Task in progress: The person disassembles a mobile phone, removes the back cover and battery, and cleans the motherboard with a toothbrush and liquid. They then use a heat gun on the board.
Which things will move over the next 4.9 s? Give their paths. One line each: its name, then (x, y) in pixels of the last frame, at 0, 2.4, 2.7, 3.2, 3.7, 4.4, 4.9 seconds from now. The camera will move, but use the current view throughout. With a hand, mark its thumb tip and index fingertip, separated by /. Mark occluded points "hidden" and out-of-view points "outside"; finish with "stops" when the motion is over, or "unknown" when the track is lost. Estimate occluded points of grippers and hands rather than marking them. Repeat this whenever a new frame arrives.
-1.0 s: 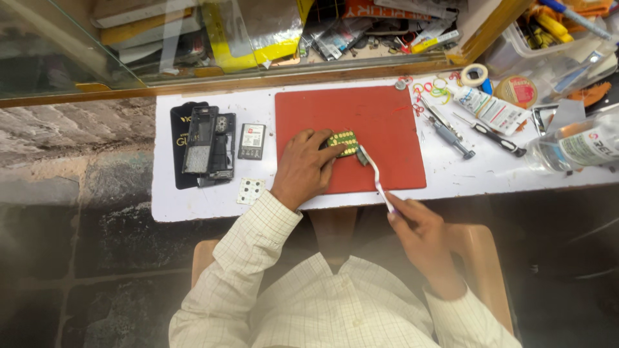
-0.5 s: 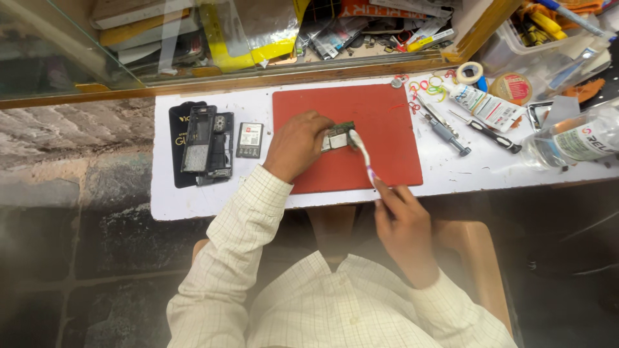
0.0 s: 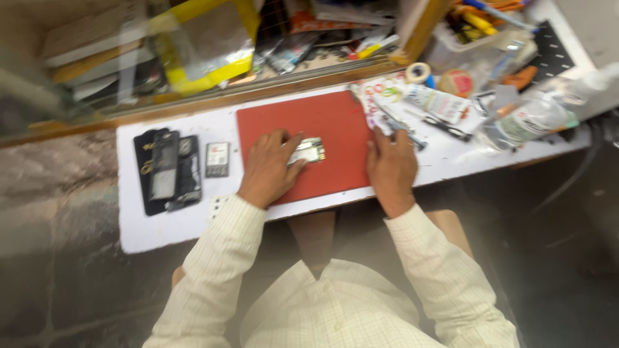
purple and white toothbrush: (371, 118) (382, 134) stops
black heat gun with hose: hidden outside outside (613, 143) (518, 192) (367, 220) (367, 217)
left hand: (305, 162)/(300, 135) (307, 164)/(290, 136) (303, 165)/(293, 138) (299, 166)/(285, 138) (299, 168)/(290, 146) (294, 172)/(292, 144) (294, 172)/(293, 144)
right hand: (370, 144)/(374, 128) outside outside unknown

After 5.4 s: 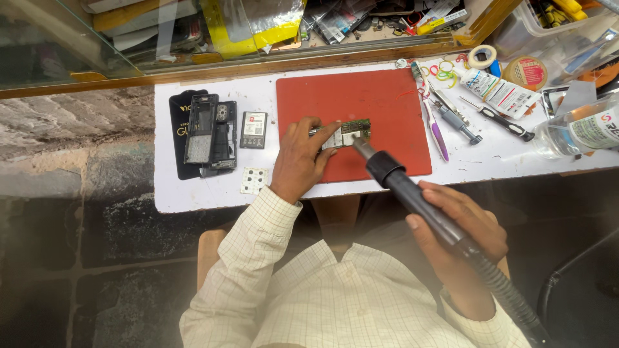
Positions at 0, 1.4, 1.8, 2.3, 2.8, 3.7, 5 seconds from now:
black heat gun with hose: (421, 206) (438, 214) (430, 236) (435, 235) (426, 213) (439, 204) (430, 213)
left hand: (334, 151)/(338, 122) (327, 144)/(322, 117) (336, 153)/(329, 122) (331, 156)/(334, 127) (333, 156)/(337, 128) (334, 155)/(337, 127) (330, 127)/(328, 124)
right hand: (410, 216)/(426, 193) (429, 227)/(447, 204) (417, 252)/(434, 226) (426, 249)/(443, 225) (420, 222)/(436, 201) (430, 209)/(446, 189) (426, 225)/(444, 202)

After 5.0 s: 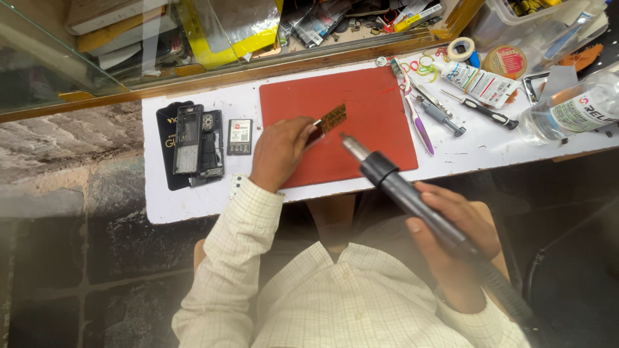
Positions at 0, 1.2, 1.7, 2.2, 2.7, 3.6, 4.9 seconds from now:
phone circuit board: (324, 125) (328, 126) (325, 139) (323, 139) (324, 138) (324, 138) (323, 125)
black heat gun with hose: (413, 204) (416, 186) (415, 212) (406, 198) (407, 199) (407, 193) (439, 191)
left hand: (313, 127)/(312, 124) (316, 132)/(320, 118) (317, 153)/(319, 143) (317, 157)/(314, 128) (316, 157)/(315, 129) (317, 157)/(316, 131) (312, 128)/(311, 124)
right hand: (409, 216)/(425, 193) (408, 196)/(421, 175) (407, 217)/(421, 195) (400, 206)/(415, 185) (396, 207)/(411, 186) (402, 205)/(417, 183) (440, 202)/(453, 184)

